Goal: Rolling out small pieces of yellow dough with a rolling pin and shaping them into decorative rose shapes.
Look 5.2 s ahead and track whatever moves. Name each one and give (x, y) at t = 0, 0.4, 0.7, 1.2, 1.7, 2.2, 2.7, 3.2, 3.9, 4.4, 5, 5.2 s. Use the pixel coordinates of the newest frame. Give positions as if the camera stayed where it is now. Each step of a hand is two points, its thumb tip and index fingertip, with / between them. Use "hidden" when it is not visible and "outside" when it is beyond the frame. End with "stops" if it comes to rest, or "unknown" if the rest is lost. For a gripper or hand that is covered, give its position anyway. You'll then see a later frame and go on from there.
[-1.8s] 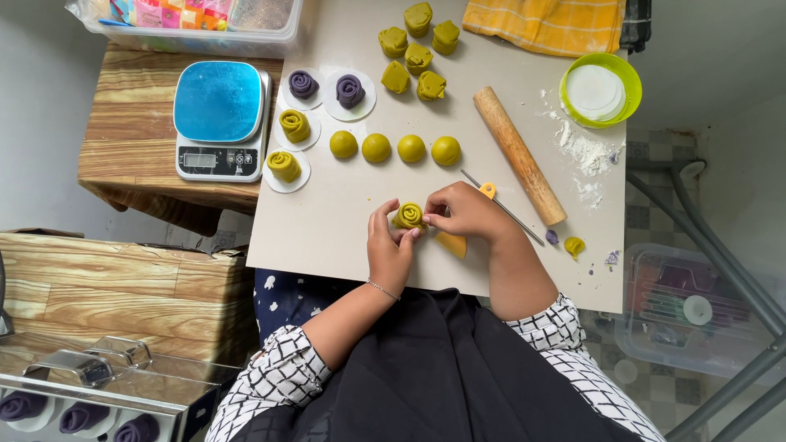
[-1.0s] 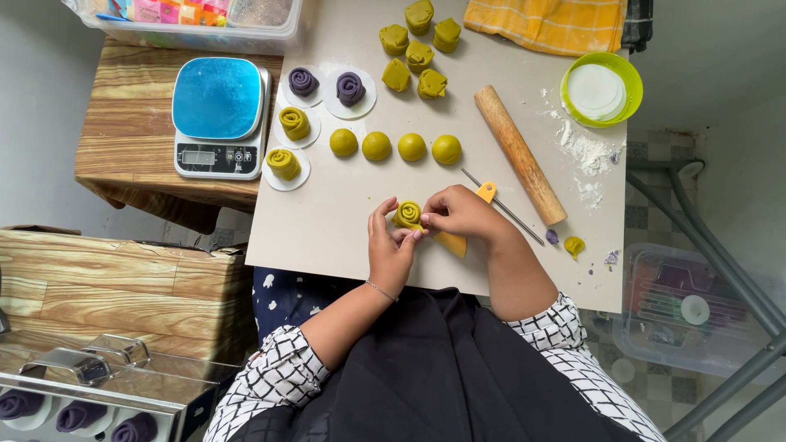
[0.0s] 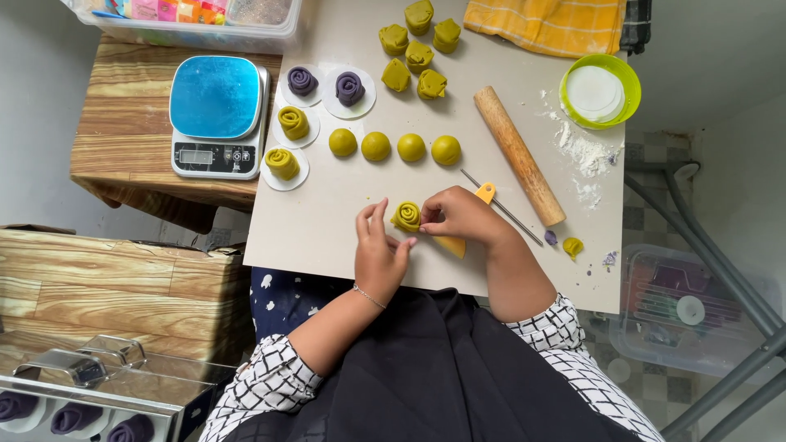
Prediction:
orange plastic scraper: (462, 233) (462, 233) (462, 233) (462, 233) (462, 233) (462, 233) (462, 233) (462, 233) (462, 233) (462, 233) (499, 224) (491, 201)
left hand: (409, 241)/(385, 200) (416, 230)/(399, 204) (421, 233)/(400, 206) (421, 233)/(400, 205) (425, 231)/(402, 202) (413, 230)/(404, 203) (407, 224)/(403, 203) (409, 226)/(403, 205) (407, 227)/(396, 205) (410, 228)/(399, 207) (481, 246)/(491, 229) (524, 235)/(529, 207)
right hand: (424, 230)/(424, 228) (425, 227)/(427, 227) (430, 227)/(433, 227) (433, 218)/(432, 218) (431, 197)/(425, 196) (418, 233)/(417, 192) (412, 231)/(407, 199) (416, 228)/(412, 199) (419, 227)/(413, 198) (417, 226)/(413, 198) (597, 115)/(602, 110) (605, 92)/(609, 97)

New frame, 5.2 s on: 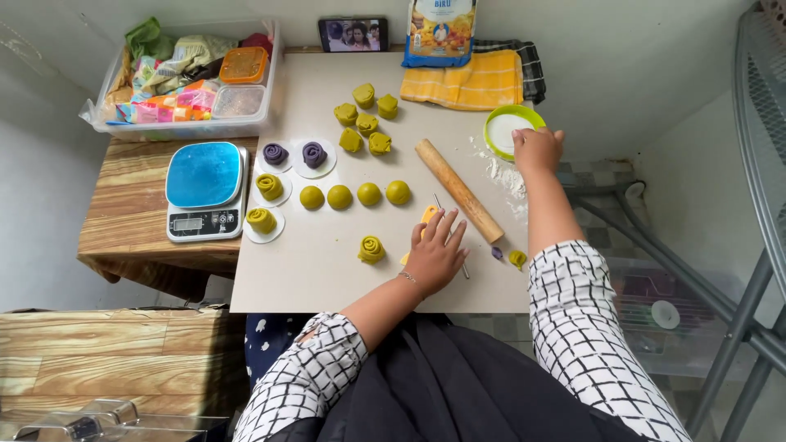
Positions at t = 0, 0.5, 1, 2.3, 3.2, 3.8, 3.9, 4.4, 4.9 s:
orange plastic scraper: (425, 222) (419, 229) (419, 229) (419, 229) (419, 229) (419, 229) (419, 229) (412, 236) (413, 240)
white paper circle: hidden hidden hidden (431, 257) (310, 252) (296, 252) stops
white paper circle: hidden hidden (516, 121) (464, 234) (400, 256) (357, 272) (355, 273) (342, 268) (338, 259)
left hand: (464, 250)/(464, 227) (464, 246)/(460, 228) (461, 245)/(462, 230) (439, 258)/(432, 251) (295, 248)/(284, 245) (343, 270)/(334, 256) (340, 271)/(331, 256) (323, 266)/(314, 244) (345, 269)/(337, 251)
right hand: (514, 132)/(520, 136) (517, 145)/(543, 123) (530, 125)/(535, 125) (463, 250)/(461, 268) (394, 267)/(399, 270) (352, 284)/(356, 288) (352, 284)/(357, 287) (413, 238)/(403, 237) (413, 234)/(413, 233)

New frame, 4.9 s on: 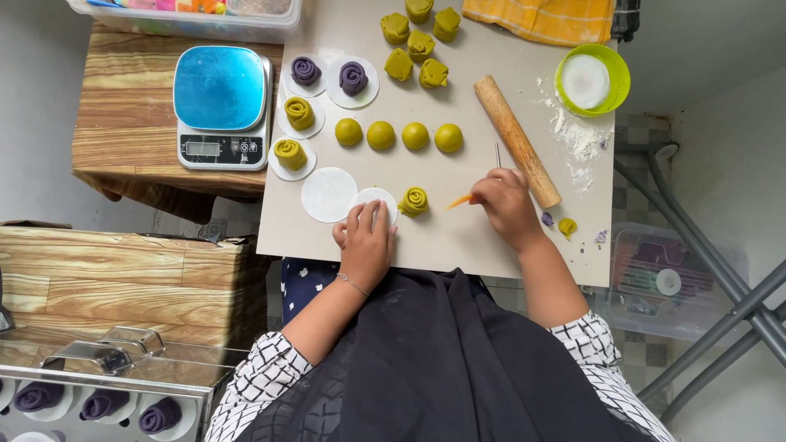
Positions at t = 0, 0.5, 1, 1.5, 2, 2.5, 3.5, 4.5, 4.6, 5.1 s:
orange plastic scraper: (464, 200) (468, 208) (456, 224) (429, 227) (422, 213) (420, 220) (417, 214) (477, 213) (472, 210) (452, 209)
white paper circle: (375, 209) (379, 210) (355, 217) stops
left hand: (392, 227)/(384, 206) (418, 231)/(398, 204) (383, 191)/(397, 179) (376, 213)/(383, 195) (366, 208)/(373, 193) (366, 208)/(373, 193) (378, 195)/(405, 194) (417, 217)/(409, 179) (417, 215)/(413, 183) (412, 213)/(412, 186)
right hand: (471, 196)/(473, 196) (472, 219)/(473, 210) (459, 238)/(457, 218) (434, 239)/(439, 230) (422, 205)/(424, 200) (417, 213)/(419, 210) (415, 206)/(420, 203) (508, 209)/(506, 206) (502, 206)/(501, 202) (481, 204)/(478, 200)

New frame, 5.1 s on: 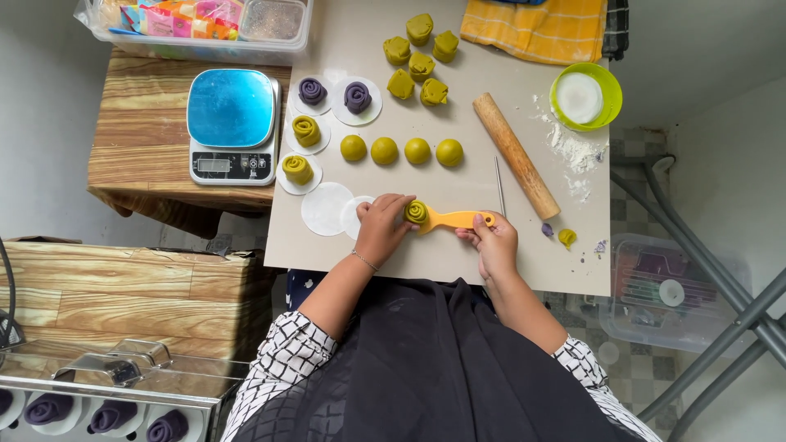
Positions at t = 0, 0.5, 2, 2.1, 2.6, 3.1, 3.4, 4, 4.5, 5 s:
yellow dough rose: (415, 212) (381, 207) (368, 221) (368, 222) (373, 221) (375, 223) (377, 224) (386, 225) (396, 222) (396, 222)
orange plastic scraper: (452, 220) (423, 212) (411, 219) (412, 219) (438, 210) (458, 203) stops
metal chopstick: (501, 196) (501, 196) (501, 196) (501, 196) (501, 196) (501, 196) (500, 201) (524, 223) (522, 230) (523, 233)
left hand: (413, 224)/(413, 198) (383, 220)/(365, 182) (374, 237)/(365, 203) (372, 239)/(363, 199) (380, 236)/(368, 209) (381, 237)/(368, 204) (380, 241)/(372, 211) (390, 246)/(375, 217) (395, 245)/(383, 215) (395, 245)/(377, 214)
right hand: (480, 215)/(477, 212) (449, 208)/(445, 205) (432, 210)/(430, 207) (431, 211)/(431, 208) (462, 209)/(466, 201) (477, 208)/(486, 203) (508, 218)/(515, 211) (528, 238)/(527, 234) (529, 240)/(529, 244) (520, 239)/(530, 243)

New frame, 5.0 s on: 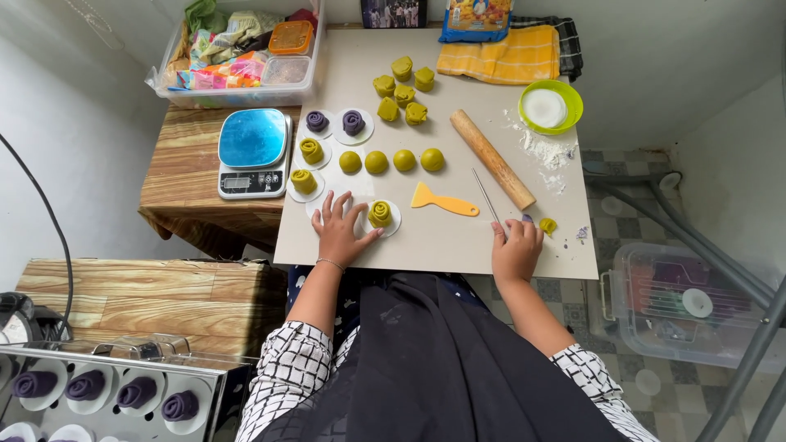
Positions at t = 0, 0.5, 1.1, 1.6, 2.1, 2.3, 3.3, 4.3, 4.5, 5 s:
metal chopstick: (490, 206) (485, 201) (479, 189) (424, 147) (379, 178) (377, 180) (382, 182) (391, 185) stops
left hand: (382, 232)/(366, 207) (376, 229)/(367, 207) (373, 223)/(365, 204) (377, 227)/(371, 207) (379, 229)/(370, 206) (386, 228)/(368, 198) (392, 227)/(382, 202) (395, 227)/(384, 207) stops
right hand: (497, 223)/(508, 227) (510, 224)/(511, 229) (509, 223)/(511, 228) (458, 210)/(455, 199) (429, 257)/(422, 247) (428, 253)/(420, 249) (436, 250)/(428, 247) (440, 251)/(431, 249) (441, 251)/(432, 249) (446, 247)/(437, 246)

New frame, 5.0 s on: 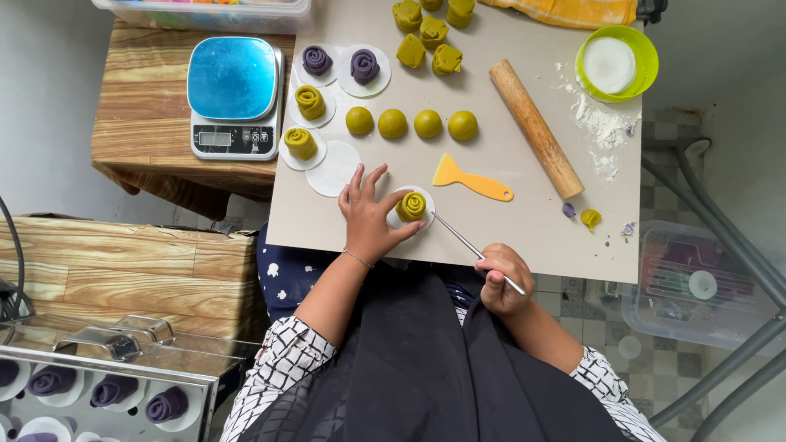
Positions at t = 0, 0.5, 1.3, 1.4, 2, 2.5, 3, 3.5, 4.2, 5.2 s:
metal chopstick: (479, 254) (474, 250) (524, 199) (526, 200) (504, 201) (495, 205) (496, 217) (472, 253) (470, 248) (479, 250)
right hand: (496, 276)/(478, 265) (491, 272)/(473, 262) (517, 227)/(511, 214) (521, 225)/(514, 214) (499, 234)/(492, 217) (489, 238)/(485, 219) (494, 239)/(487, 229) (482, 280)/(468, 261) (482, 271)/(467, 255) (489, 274)/(474, 258)

